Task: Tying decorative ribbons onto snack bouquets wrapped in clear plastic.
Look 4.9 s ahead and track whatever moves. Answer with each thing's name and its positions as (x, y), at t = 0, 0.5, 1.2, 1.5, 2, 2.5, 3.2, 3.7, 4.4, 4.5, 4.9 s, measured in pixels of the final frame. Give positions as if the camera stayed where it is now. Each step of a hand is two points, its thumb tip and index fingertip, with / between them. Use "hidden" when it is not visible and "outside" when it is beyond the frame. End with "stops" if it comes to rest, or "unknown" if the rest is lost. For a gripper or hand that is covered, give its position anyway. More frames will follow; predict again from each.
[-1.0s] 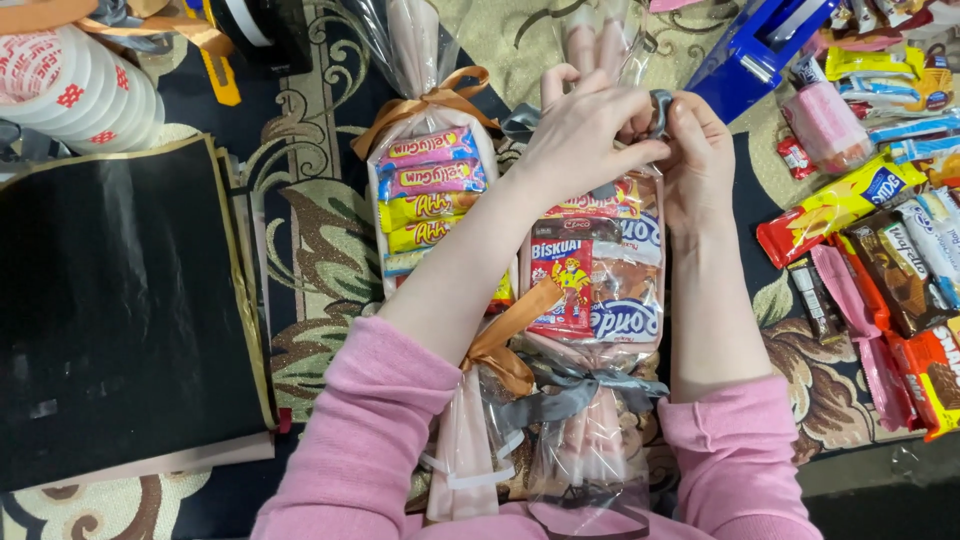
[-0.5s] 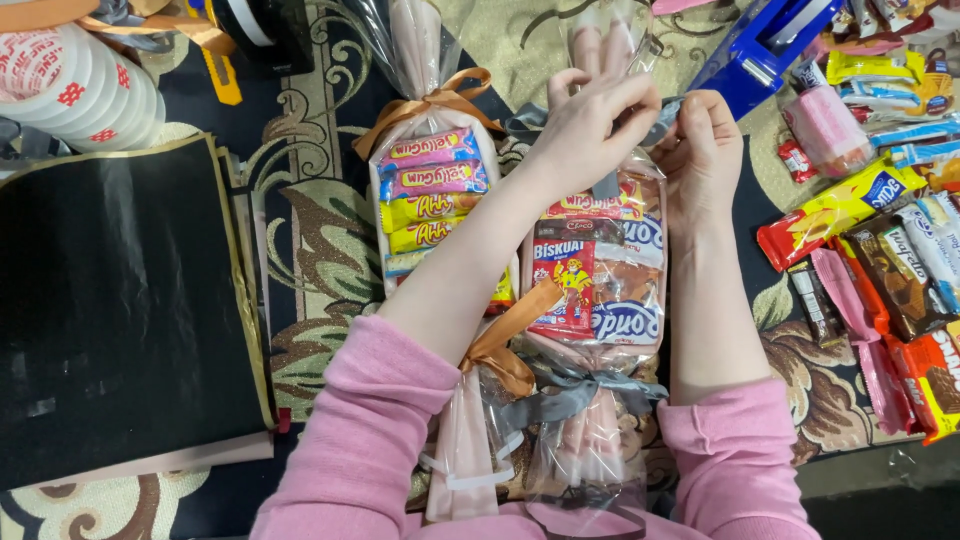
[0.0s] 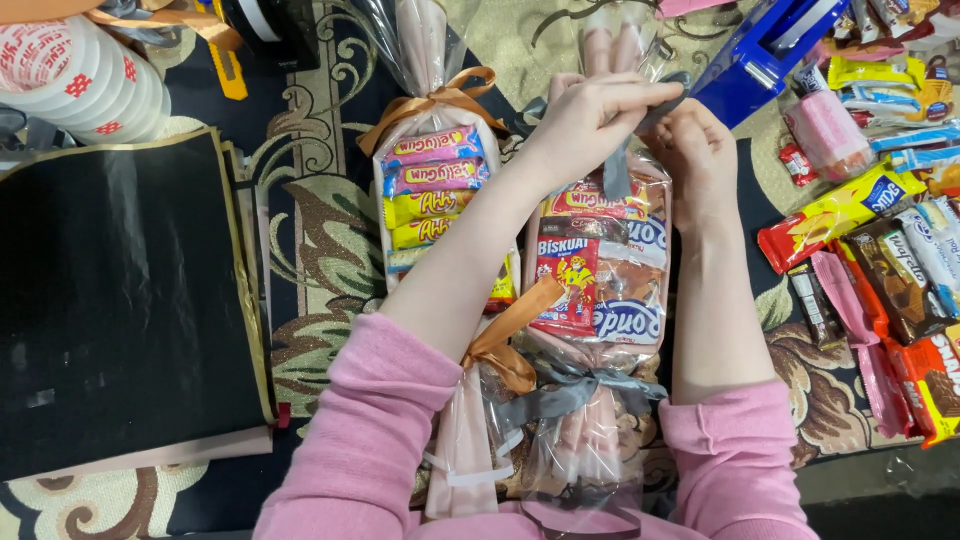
gray satin ribbon: (648, 120) (611, 136) (604, 124) (614, 118) (621, 116) (618, 120) (618, 115) (623, 114) (624, 113) (596, 101) (596, 101)
orange satin ribbon: (432, 99) (432, 99) (432, 99) (432, 99) (432, 99) (432, 99) (432, 99) (432, 99) (432, 99) (432, 99) (395, 95)
left hand: (648, 103)/(679, 91) (583, 110)/(591, 120) (559, 119)/(552, 151) (540, 96)/(567, 114) (542, 29)/(519, 69) (593, 80)/(580, 92) (573, 108)/(562, 122) (566, 114)/(550, 134) (582, 53)/(583, 58) (539, 6)/(545, 31) (387, 104)/(383, 102)
right hand: (682, 114)/(658, 114) (681, 111)/(690, 114) (682, 103)/(680, 124) (690, 102)/(677, 106) (690, 99)/(684, 116) (623, 134)/(631, 110) (661, 111)/(661, 97) (666, 124)/(671, 120) (697, 106)/(678, 112) (699, 104)/(684, 118) (694, 103)/(688, 122)

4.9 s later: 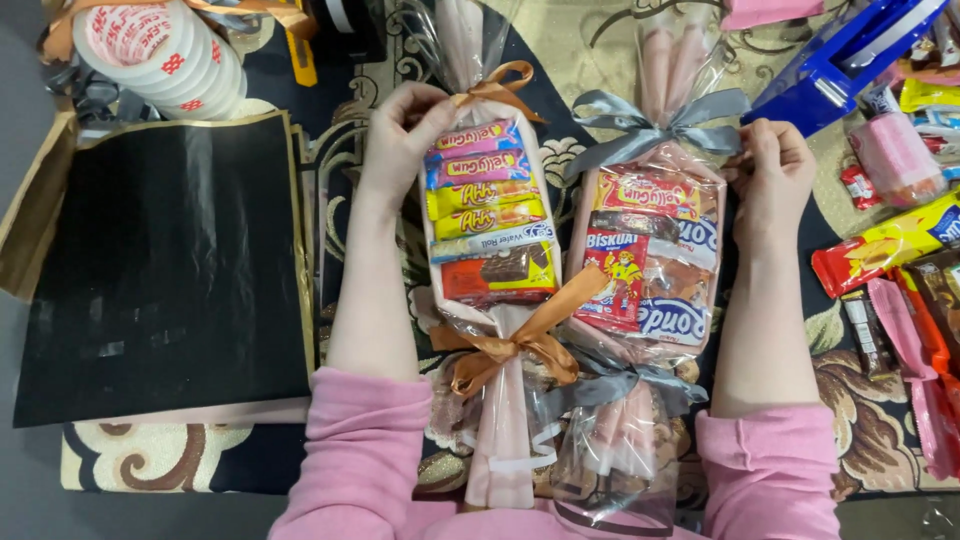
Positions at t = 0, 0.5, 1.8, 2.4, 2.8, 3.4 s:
orange satin ribbon: (477, 93) (495, 92) (496, 96) (498, 102) (502, 91) (504, 90)
left hand: (451, 102)/(446, 100) (459, 94)/(468, 94) (432, 105)/(437, 123) (419, 106)/(434, 116) (357, 69)/(375, 78) (458, 98)/(446, 123)
right hand: (757, 119)/(748, 139) (594, 99)/(583, 72) (550, 113)/(553, 112) (567, 109)/(564, 113) (762, 53)/(754, 29) (722, 160)/(713, 160)

